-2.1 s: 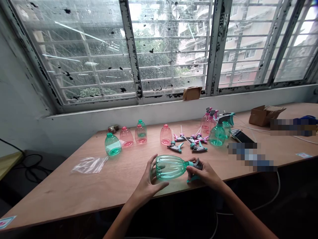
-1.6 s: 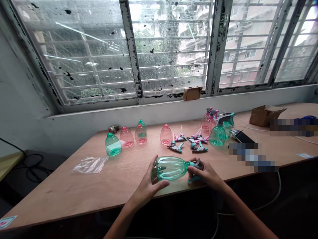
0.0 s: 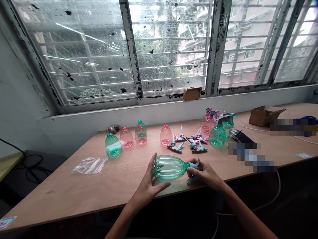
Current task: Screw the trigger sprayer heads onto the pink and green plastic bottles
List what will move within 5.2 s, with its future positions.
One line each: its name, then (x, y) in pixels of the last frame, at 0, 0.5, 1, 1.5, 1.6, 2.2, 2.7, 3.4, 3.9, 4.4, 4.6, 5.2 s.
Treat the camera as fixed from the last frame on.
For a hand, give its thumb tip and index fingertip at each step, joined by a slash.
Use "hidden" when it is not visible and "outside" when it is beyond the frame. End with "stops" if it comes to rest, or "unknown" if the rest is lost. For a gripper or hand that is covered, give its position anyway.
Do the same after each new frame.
left hand: (168, 180)/(156, 153) (166, 176)/(157, 155) (168, 179)/(158, 155) (166, 174)/(163, 158) (164, 170)/(163, 159) (167, 178)/(156, 155) (168, 179)/(159, 156) (169, 182)/(157, 154) (170, 182)/(157, 153) (168, 178)/(160, 155) (169, 183)/(158, 154) (168, 179)/(158, 154)

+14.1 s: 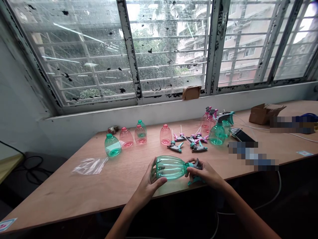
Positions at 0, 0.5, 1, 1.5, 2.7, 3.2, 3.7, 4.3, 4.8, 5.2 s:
green plastic bottle: (171, 167) (171, 168) (170, 168) (167, 171) (162, 174) (169, 170) (201, 156) (216, 139) stops
teal and grey trigger sprayer head: (196, 169) (195, 168) (194, 169) (191, 171) (190, 173) (190, 153) (211, 138) (223, 119) stops
pink plastic bottle: (165, 135) (165, 135) (165, 135) (165, 135) (165, 135) (165, 135) (165, 135) (165, 135) (162, 147) (159, 158)
left hand: (166, 178)/(158, 155) (166, 178)/(158, 155) (167, 180)/(158, 155) (170, 188)/(161, 157) (161, 179)/(157, 162) (173, 182)/(167, 163) (178, 192)/(173, 174) (175, 157)/(162, 143) unknown
right hand: (187, 168)/(186, 165) (187, 168)/(187, 166) (187, 168)/(187, 166) (189, 164)/(190, 171) (203, 167)/(186, 168) (186, 172)/(189, 155) (204, 155)/(208, 146) (216, 139)/(224, 133) (202, 145)/(202, 143) (187, 136)/(189, 133)

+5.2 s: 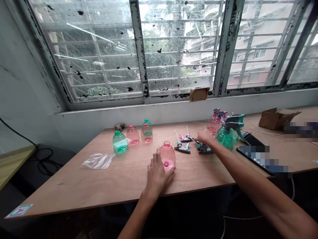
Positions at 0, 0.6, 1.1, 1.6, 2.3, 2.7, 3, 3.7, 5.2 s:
pink plastic bottle: (167, 157) (165, 163) (167, 162) (169, 163) (176, 168) (177, 167) stops
pink and grey trigger sprayer head: (200, 140) (201, 146) (217, 163) (218, 164) (202, 164) (203, 168) stops
left hand: (172, 167)/(162, 150) (171, 175)/(159, 154) (164, 167)/(158, 157) (165, 172)/(156, 152) (175, 183)/(164, 155) (174, 181)/(161, 153) (174, 183)/(162, 155) (173, 179)/(164, 156) (172, 179)/(163, 155)
right hand: (195, 137)/(196, 134) (202, 137)/(196, 136) (216, 152)/(209, 154) (214, 154)/(209, 156) (192, 164)/(190, 158) (191, 169)/(191, 167) (192, 167)/(192, 166) stops

